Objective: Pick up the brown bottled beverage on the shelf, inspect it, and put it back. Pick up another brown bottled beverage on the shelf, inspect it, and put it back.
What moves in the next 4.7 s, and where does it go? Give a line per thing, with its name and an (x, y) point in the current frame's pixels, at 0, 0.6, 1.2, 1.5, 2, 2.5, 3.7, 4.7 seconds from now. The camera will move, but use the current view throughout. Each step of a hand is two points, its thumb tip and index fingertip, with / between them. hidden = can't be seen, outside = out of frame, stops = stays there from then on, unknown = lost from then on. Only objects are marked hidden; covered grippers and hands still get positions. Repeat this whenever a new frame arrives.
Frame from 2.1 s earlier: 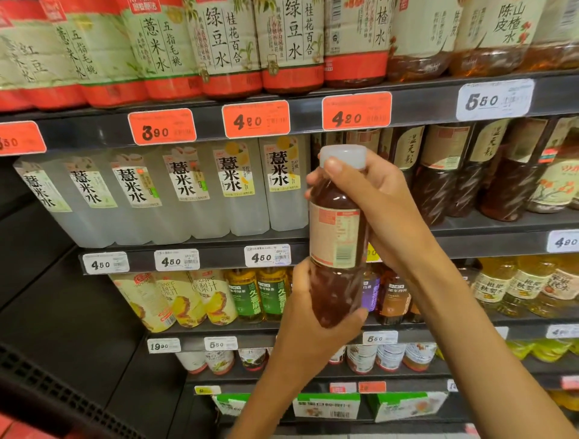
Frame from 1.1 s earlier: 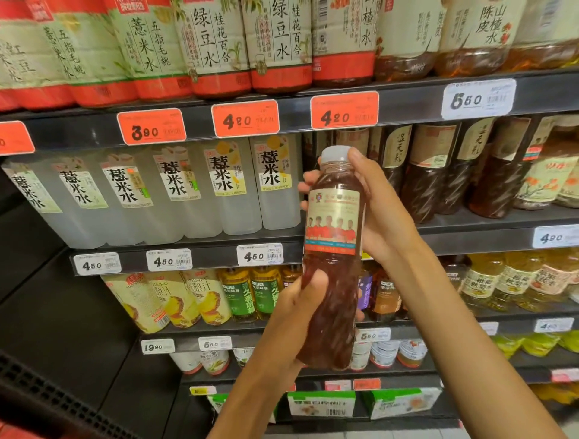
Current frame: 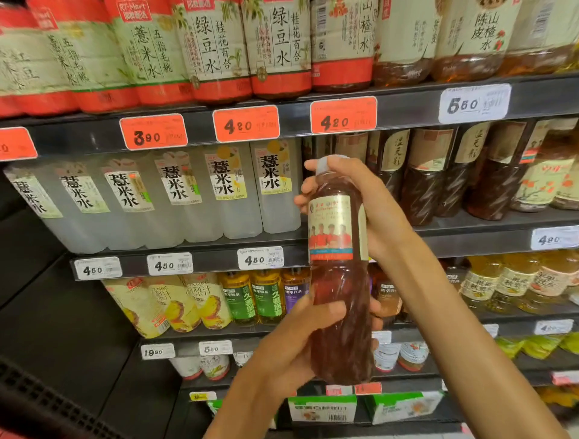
brown drink bottle with white cap: (338, 270) (335, 231) (327, 192) (321, 188) (318, 187) (316, 180) stops
brown drink bottle with white cap: (351, 148) (351, 148) (351, 148) (351, 148) (351, 148) (351, 148) (407, 163) (521, 229)
left hand: (354, 316)/(370, 293) (342, 256)/(329, 231) (344, 219)/(322, 188) (336, 214)/(309, 182) (331, 225)/(294, 189) (332, 214)/(297, 197) (391, 220)/(332, 191) (422, 277)/(401, 256)
right hand: (324, 161)/(303, 167) (319, 192)/(338, 170) (312, 147)/(324, 139) (306, 146)/(327, 138) (308, 177)/(333, 148) (344, 159)/(366, 154) (360, 133)/(372, 141) (366, 171)/(356, 166)

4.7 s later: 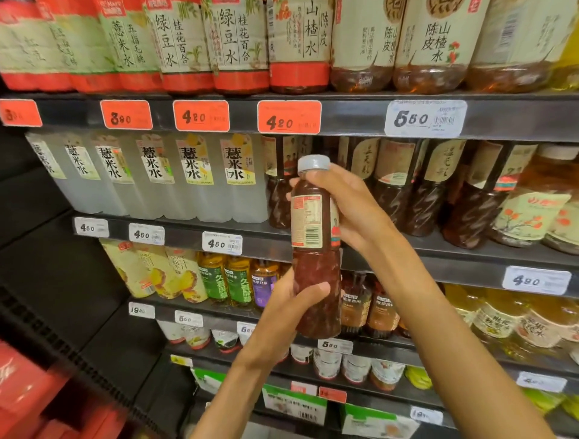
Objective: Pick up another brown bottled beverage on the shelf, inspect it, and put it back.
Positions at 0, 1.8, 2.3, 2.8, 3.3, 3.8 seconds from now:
brown drink bottle with white cap: (316, 246) (319, 267) (315, 242) (305, 220) (324, 241) (308, 231)
left hand: (332, 288)/(332, 265) (309, 251)/(352, 252) (343, 307)/(321, 257) (319, 256)/(290, 219) (338, 314)/(333, 265) (337, 298)/(314, 248)
right hand: (305, 175)/(299, 169) (308, 171)/(295, 191) (323, 131)/(310, 140) (284, 219)/(293, 181) (321, 165)/(288, 173) (321, 134)/(299, 137)

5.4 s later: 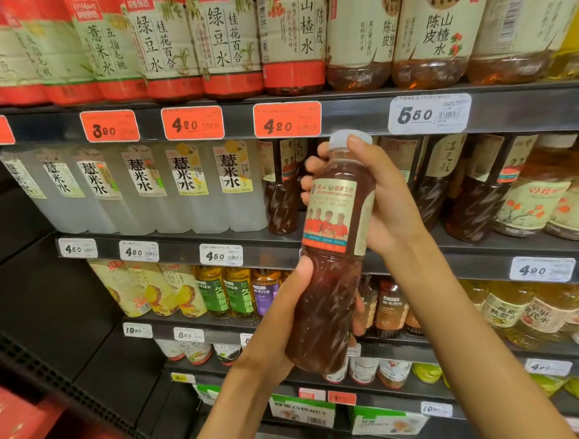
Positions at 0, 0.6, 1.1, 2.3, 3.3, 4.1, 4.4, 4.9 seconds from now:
brown drink bottle with white cap: (332, 253) (342, 265) (336, 264) (343, 232) (341, 259) (338, 260) (332, 256) (337, 259)
left hand: (320, 256)/(364, 281) (326, 263)/(366, 255) (333, 286)/(369, 289) (353, 285)/(325, 226) (312, 252)/(372, 285) (313, 256)/(377, 279) (317, 263)/(351, 265) (307, 250)/(365, 270)

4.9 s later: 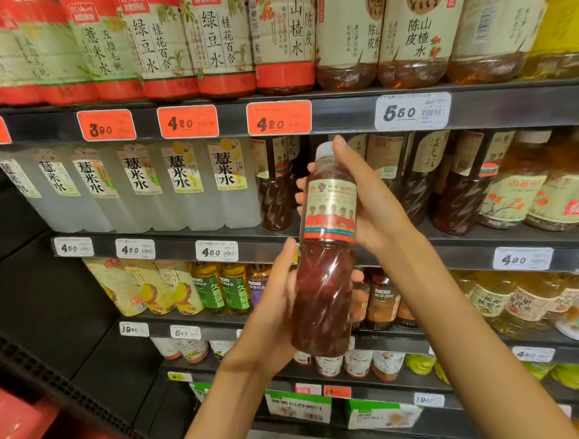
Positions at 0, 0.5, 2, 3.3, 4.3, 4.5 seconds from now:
brown drink bottle with white cap: (327, 249) (336, 253) (334, 249) (341, 245) (320, 218) (317, 205)
left hand: (299, 241)/(355, 260) (313, 219)/(343, 218) (329, 286)/(322, 250) (330, 269)/(342, 252) (334, 259)/(314, 228) (330, 246)/(305, 212)
right hand: (327, 142)/(303, 167) (316, 180)/(301, 200) (306, 268)/(303, 226) (346, 138)/(323, 156) (302, 161)/(311, 155) (298, 152)/(320, 147)

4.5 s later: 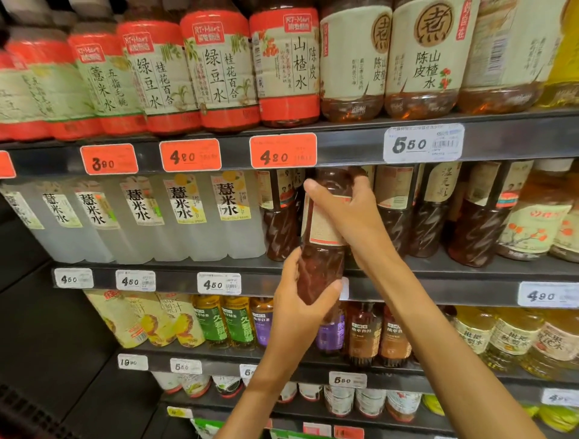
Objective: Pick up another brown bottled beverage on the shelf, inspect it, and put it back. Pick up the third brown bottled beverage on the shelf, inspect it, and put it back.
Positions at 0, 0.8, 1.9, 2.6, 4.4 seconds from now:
brown drink bottle with white cap: (324, 237) (317, 213) (314, 208) stops
brown drink bottle with white cap: (360, 195) (360, 195) (360, 195) (360, 216) (375, 319)
left hand: (339, 282)/(311, 244) (333, 250)/(297, 210) (326, 245)/(288, 216) (360, 259)/(323, 227) (340, 294)/(387, 314)
right hand: (303, 184)/(326, 178) (308, 199)/(331, 181) (340, 193)/(367, 205) (346, 176)/(381, 183) (344, 201)/(335, 219)

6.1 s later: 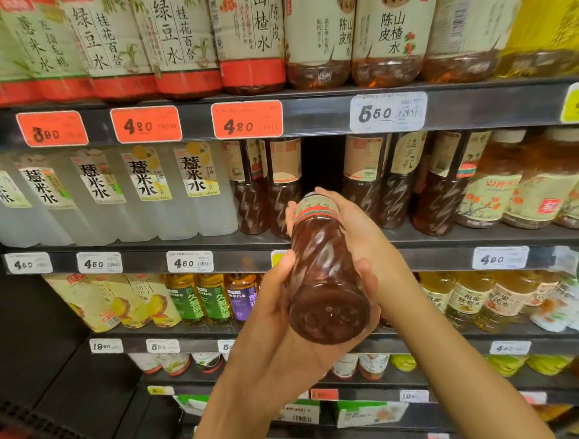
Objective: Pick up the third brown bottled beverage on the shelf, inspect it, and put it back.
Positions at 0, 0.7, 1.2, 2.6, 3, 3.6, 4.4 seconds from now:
brown drink bottle with white cap: (323, 264) (320, 259) (317, 263) (315, 273) (305, 269) (308, 271) (322, 266)
left hand: (323, 263)/(353, 252) (340, 318)/(331, 279) unknown
right hand: (310, 192)/(293, 203) (308, 170)/(296, 171) (300, 281)/(293, 245) (315, 183)/(295, 188) (305, 180)/(289, 190) (310, 176)/(275, 178) (313, 190)/(292, 181)

